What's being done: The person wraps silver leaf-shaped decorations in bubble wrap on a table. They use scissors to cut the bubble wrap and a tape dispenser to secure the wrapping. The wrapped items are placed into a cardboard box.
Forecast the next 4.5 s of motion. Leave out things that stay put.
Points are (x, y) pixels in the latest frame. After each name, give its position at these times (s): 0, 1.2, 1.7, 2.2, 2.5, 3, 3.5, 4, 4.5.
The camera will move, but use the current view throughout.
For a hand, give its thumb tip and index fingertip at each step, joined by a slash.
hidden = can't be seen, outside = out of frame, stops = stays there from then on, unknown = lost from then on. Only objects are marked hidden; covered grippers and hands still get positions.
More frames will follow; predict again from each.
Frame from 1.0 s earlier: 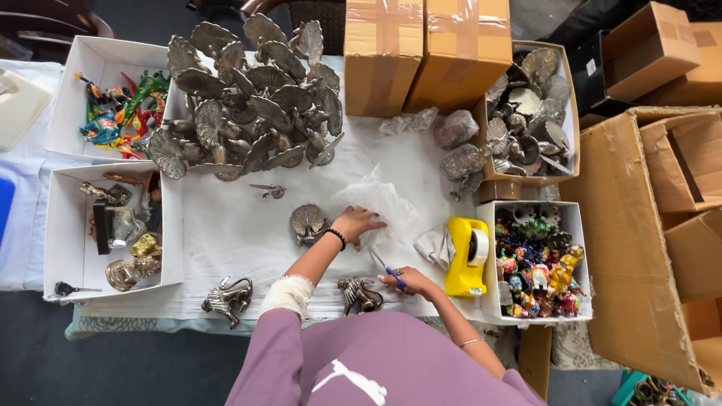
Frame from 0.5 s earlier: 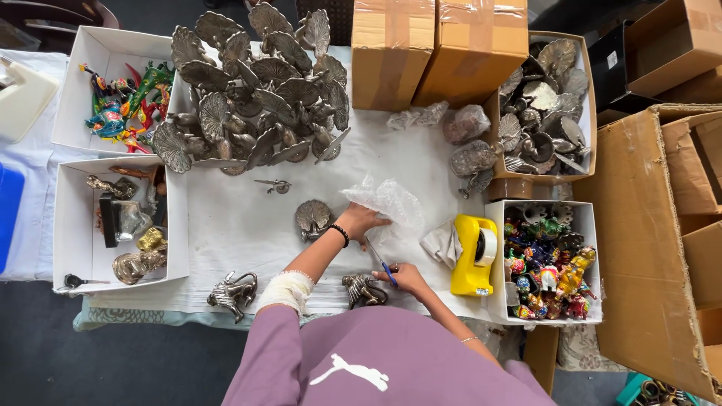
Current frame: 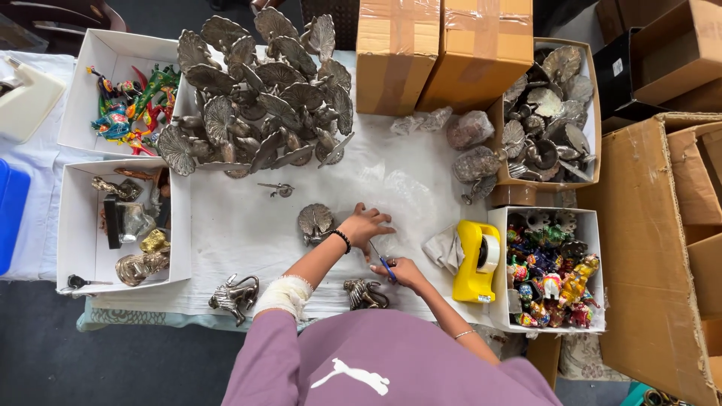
blue-handled scissors: (384, 263) (424, 268) (396, 232) (397, 230) (396, 229) (395, 231) (393, 240) (391, 239) (398, 256)
clear bubble wrap sheet: (397, 202) (390, 207) (389, 212) (385, 213) (385, 213) (379, 215) (390, 212) stops
left hand: (363, 260)/(394, 232) (394, 234)/(391, 213) (375, 258)/(376, 253) (326, 277)/(324, 276) (350, 256)/(348, 235) (349, 237)/(358, 246) (367, 271)/(362, 279) (361, 258)/(350, 245) (425, 342)/(431, 354)
right hand: (371, 269)/(388, 279) (407, 263)/(410, 266) (399, 238)/(400, 216) (396, 235)/(401, 215) (394, 236)/(399, 219) (398, 240)/(402, 221) (401, 244)/(397, 220) (404, 249)/(402, 224) (411, 263)/(407, 237)

